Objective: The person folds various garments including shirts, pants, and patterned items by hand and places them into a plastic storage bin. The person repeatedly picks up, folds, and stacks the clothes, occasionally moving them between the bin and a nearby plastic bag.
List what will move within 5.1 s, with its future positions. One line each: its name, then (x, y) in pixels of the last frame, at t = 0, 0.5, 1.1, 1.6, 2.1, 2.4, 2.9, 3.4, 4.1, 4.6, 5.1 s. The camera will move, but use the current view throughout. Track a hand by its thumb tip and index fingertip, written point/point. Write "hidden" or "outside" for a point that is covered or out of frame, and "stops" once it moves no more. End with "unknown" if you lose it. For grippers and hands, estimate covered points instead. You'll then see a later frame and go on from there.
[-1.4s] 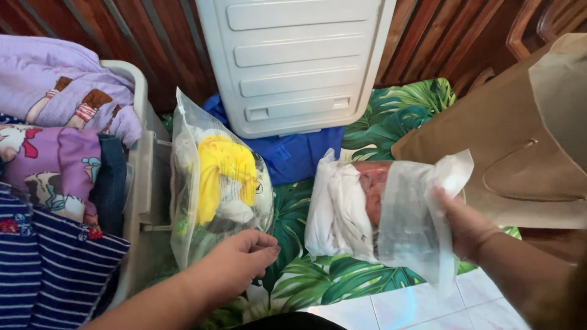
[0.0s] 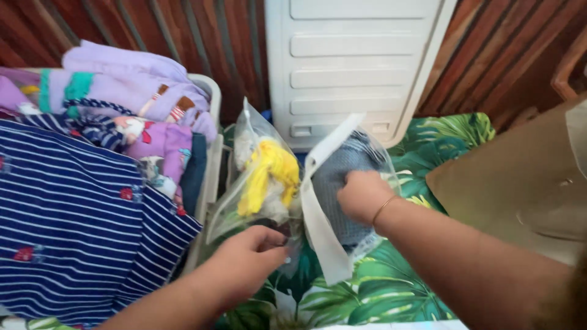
clear plastic zip bag of clothes: (341, 204) (322, 187) (322, 188) (261, 208) outside stops
blue checkered garment: (344, 188) (323, 174) (328, 177) (285, 172) stops
navy striped shirt: (78, 225) (78, 225) (78, 225) (78, 225) outside outside (13, 196) outside outside outside (6, 200)
purple cartoon-print garment: (160, 151) (160, 151) (160, 151) (160, 151) (160, 151) (160, 151) (109, 151) (102, 150) (93, 143) (101, 148) (105, 146)
left hand: (287, 250)/(283, 242) (325, 229)/(318, 247) (313, 237)/(309, 244) outside outside outside outside outside outside outside outside
right hand: (343, 187)/(349, 189) (325, 202)/(322, 191) (312, 193)/(313, 201) (267, 148)/(276, 146) outside outside outside/(10, 161) outside outside outside outside

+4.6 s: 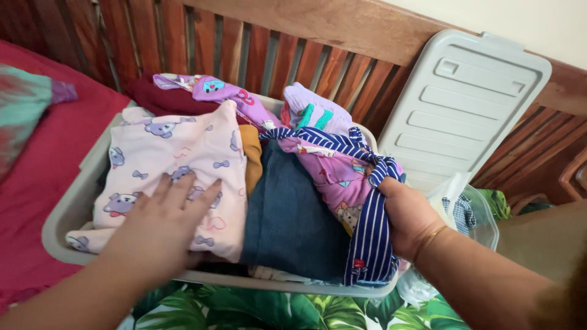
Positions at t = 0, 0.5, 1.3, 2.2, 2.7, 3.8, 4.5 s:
navy striped shirt: (374, 218) (375, 218) (367, 220) (425, 191) (436, 199) (435, 210) (441, 210)
pale pink bear-print shirt: (174, 179) (157, 137) (163, 152) (170, 182) stops
mustard garment: (250, 156) (210, 157) (222, 164) (252, 179) stops
dark teal folded garment: (292, 220) (292, 220) (292, 220) (352, 119) (381, 129) (377, 117) (380, 118)
khaki folded garment: hidden hidden hidden (353, 191) (346, 200) (351, 129) (351, 129)
cream cartoon-print garment: hidden hidden hidden (287, 215) (284, 216) (378, 187) (372, 149)
peach bear-print garment: hidden hidden hidden hidden hidden (330, 229) (405, 218)
yellow cartoon-print garment: hidden hidden hidden hidden hidden (285, 219) (344, 206)
left hand: (193, 247)/(217, 183) (165, 167)/(169, 151) (167, 199)/(182, 163) (210, 255)/(229, 209) (273, 256)/(259, 249) (304, 240)/(294, 256) (300, 238)/(283, 231)
right hand: (364, 173)/(346, 185) (365, 178)/(347, 187) (359, 183)/(347, 182) (396, 155)/(393, 157) (423, 148)/(393, 164) (399, 176)/(394, 165) (384, 181)/(386, 163)

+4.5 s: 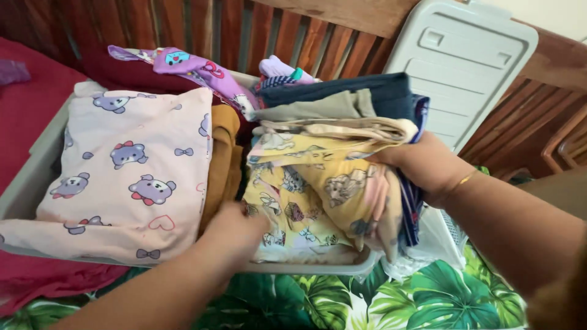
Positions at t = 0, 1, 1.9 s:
navy striped shirt: (413, 188) (427, 170) (430, 186)
dark teal folded garment: (349, 92) (371, 85) (372, 79)
khaki folded garment: (321, 106) (339, 98) (343, 96)
cream cartoon-print garment: (344, 128) (366, 119) (369, 114)
yellow cartoon-print garment: (316, 188) (334, 137) (341, 132)
pale pastel folded garment: hidden (323, 198) (348, 177)
left hand: (272, 223)/(256, 217) (278, 215)/(266, 212) (374, 271)/(373, 237)
right hand: (356, 160)/(358, 142) (369, 169)/(367, 133) (378, 166)/(367, 137)

